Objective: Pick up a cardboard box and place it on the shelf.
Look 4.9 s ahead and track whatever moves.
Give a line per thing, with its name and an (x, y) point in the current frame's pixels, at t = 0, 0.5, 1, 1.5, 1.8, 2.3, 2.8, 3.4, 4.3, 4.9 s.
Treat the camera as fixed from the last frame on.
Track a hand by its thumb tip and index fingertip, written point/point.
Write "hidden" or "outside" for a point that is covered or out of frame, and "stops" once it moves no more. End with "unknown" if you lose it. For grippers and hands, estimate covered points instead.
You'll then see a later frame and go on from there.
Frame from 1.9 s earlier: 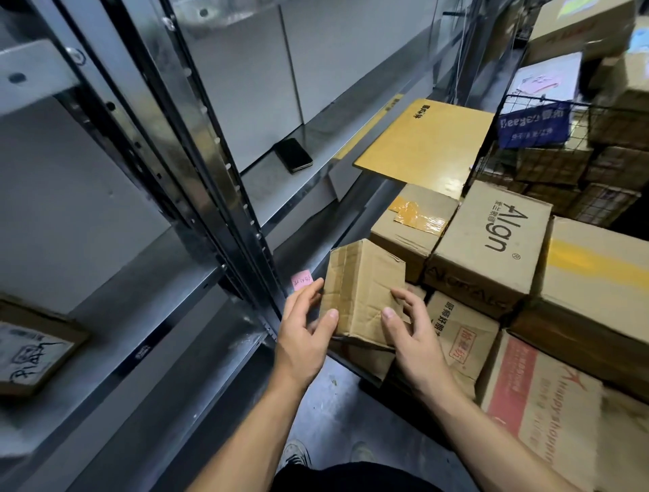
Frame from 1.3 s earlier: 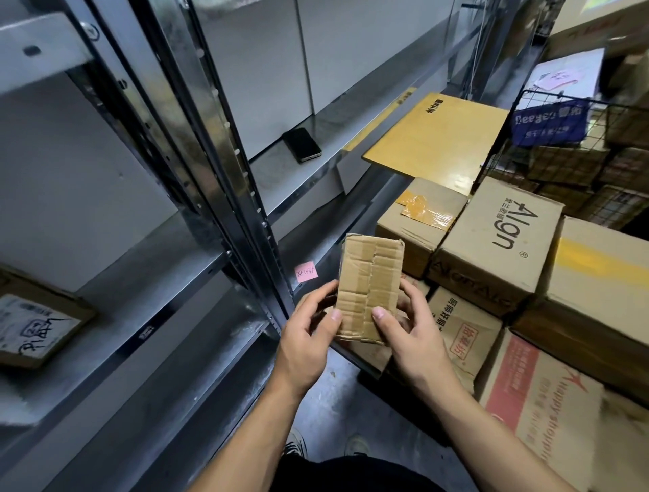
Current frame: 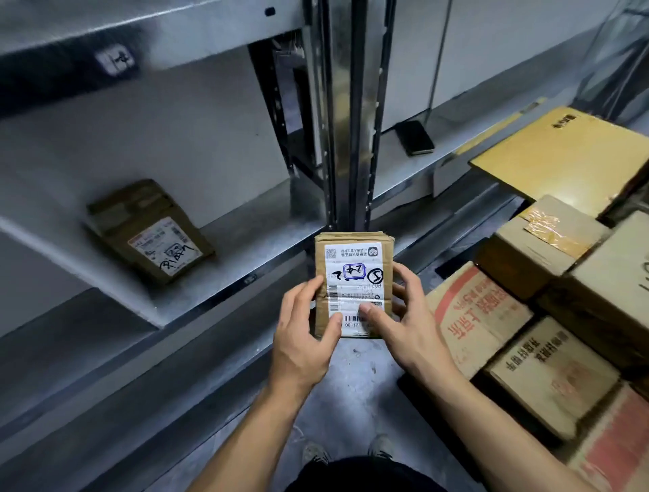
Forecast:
small cardboard box with white label: (354, 285) (269, 267) (252, 207) (248, 173) (250, 172) (255, 176) (253, 176) (246, 191) stops
left hand: (338, 316)/(321, 278) (268, 300)/(252, 263) (226, 284)/(218, 256) (231, 247)/(220, 223) (230, 242)/(216, 222) (231, 238)/(217, 218) (226, 243)/(215, 219) (285, 311)/(288, 280) outside outside
right hand: (362, 308)/(382, 265) (293, 283)/(310, 245) (270, 226)/(283, 190) (258, 189)/(267, 165) (262, 192)/(266, 167) (268, 197)/(272, 171) (272, 203)/(280, 176) (342, 312)/(357, 297) outside outside

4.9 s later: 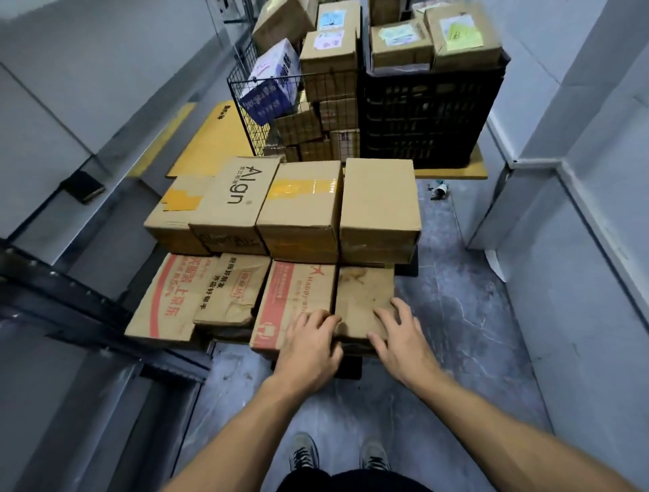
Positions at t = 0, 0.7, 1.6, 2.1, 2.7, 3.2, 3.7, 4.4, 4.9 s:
plain brown taped box with shipping label: (364, 303) (368, 307) (388, 291) (401, 287) (379, 293) (330, 326) (78, 464) hidden hidden
left hand: (340, 341)/(340, 314) (342, 336)/(340, 309) (369, 315)/(351, 274) (362, 311)/(353, 274) (355, 321)/(340, 281) (325, 361)/(302, 317) outside/(38, 468) unknown
right hand: (368, 331)/(376, 308) (368, 323)/(383, 294) (408, 329)/(414, 289) (412, 306)/(437, 269) (420, 311)/(438, 271) (358, 352)/(369, 295) (128, 463)/(123, 389) unknown

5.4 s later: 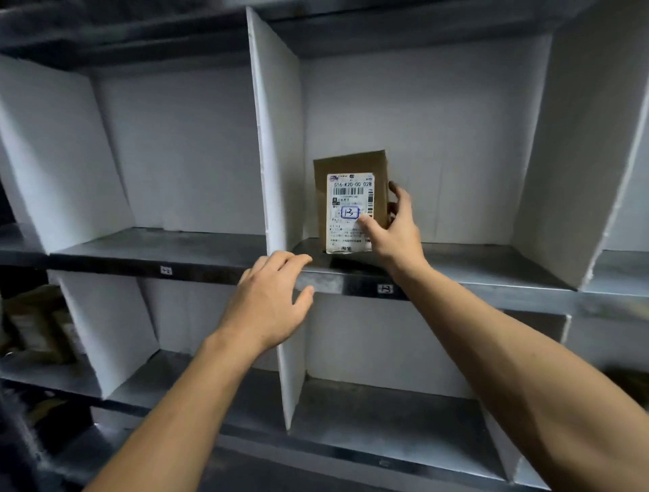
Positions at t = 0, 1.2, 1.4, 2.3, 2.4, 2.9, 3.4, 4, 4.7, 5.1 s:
plain brown taped box with shipping label: (352, 202) (326, 214) stops
left hand: (308, 285)/(306, 256) (285, 286)/(296, 263) (296, 304)/(307, 278) unknown
right hand: (359, 214)/(386, 185) (341, 226)/(375, 200) (366, 246)/(381, 227) unknown

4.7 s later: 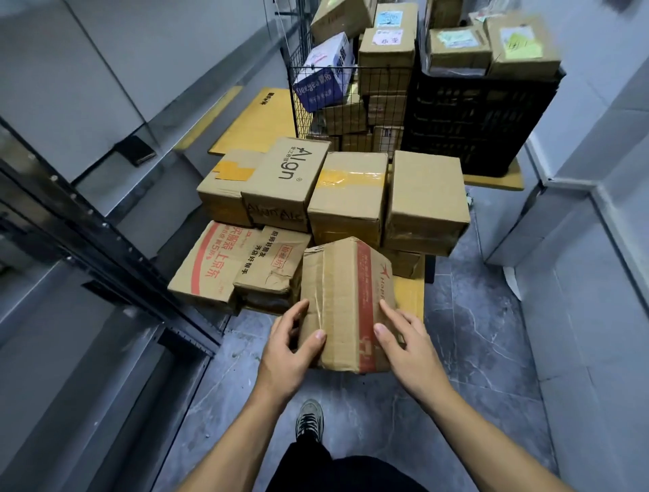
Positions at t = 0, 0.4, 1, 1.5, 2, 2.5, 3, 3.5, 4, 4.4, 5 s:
red-striped Happy Shopping cardboard box: (348, 305) (365, 307) (354, 301) (317, 317) (171, 403) outside hidden hidden hidden hidden hidden
left hand: (322, 331)/(309, 299) (334, 330)/(332, 300) (327, 322)/(313, 295) (303, 352)/(284, 319) (171, 451)/(139, 421) outside unknown
right hand: (378, 325)/(380, 299) (370, 334)/(392, 294) (386, 326)/(402, 287) (354, 344)/(363, 295) (200, 431)/(219, 345) outside unknown

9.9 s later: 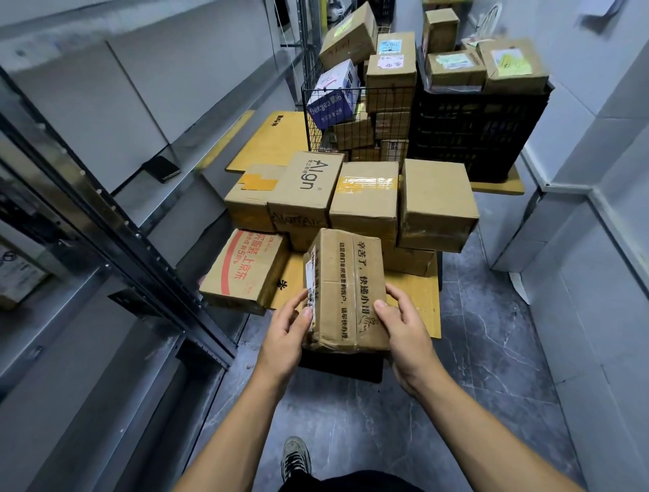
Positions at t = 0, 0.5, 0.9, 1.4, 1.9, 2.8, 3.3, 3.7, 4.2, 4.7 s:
crumpled cardboard box with black Chinese print: (346, 291) (333, 297) (332, 299) (273, 292) (112, 321) outside outside outside outside outside
left hand: (314, 302)/(310, 286) (315, 316)/(289, 281) (321, 323)/(299, 283) (250, 333)/(223, 291) outside unknown
right hand: (376, 302)/(374, 284) (377, 308)/(372, 283) (348, 320)/(367, 278) (280, 320)/(306, 267) (98, 372)/(128, 294) outside unknown

